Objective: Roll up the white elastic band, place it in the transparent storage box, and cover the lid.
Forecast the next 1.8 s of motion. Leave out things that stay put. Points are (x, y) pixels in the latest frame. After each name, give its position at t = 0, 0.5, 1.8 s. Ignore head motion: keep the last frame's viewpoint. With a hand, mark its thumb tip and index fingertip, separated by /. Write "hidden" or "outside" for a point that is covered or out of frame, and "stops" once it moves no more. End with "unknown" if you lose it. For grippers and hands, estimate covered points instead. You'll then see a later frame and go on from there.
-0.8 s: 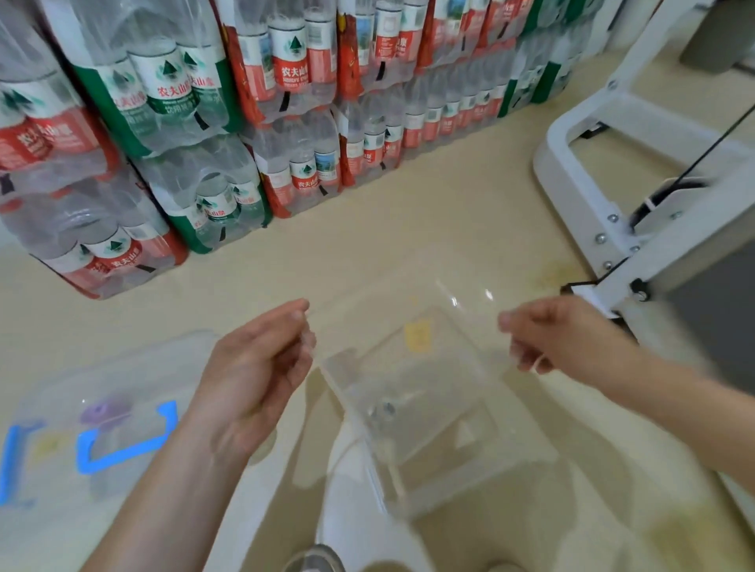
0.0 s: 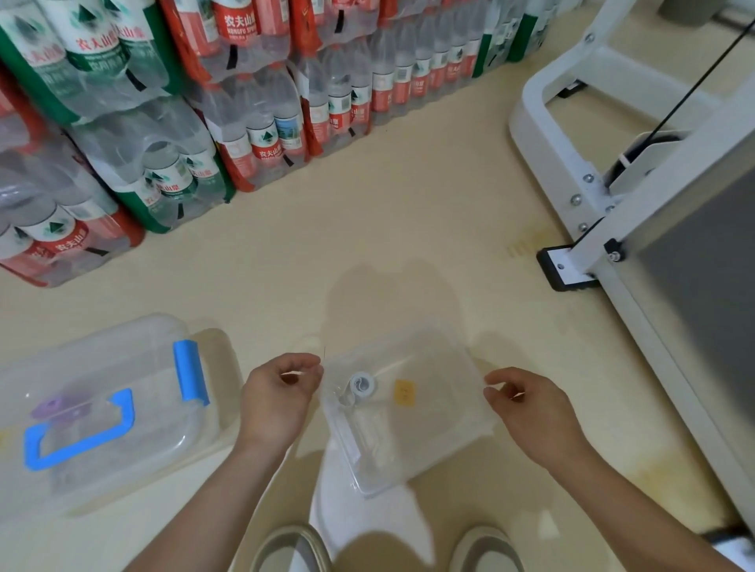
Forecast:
left hand: (318, 364)/(321, 359) (320, 365)/(324, 361) (342, 480)/(331, 466)
right hand: (487, 386)/(482, 381) (447, 317)/(456, 341) (479, 432)/(483, 422)

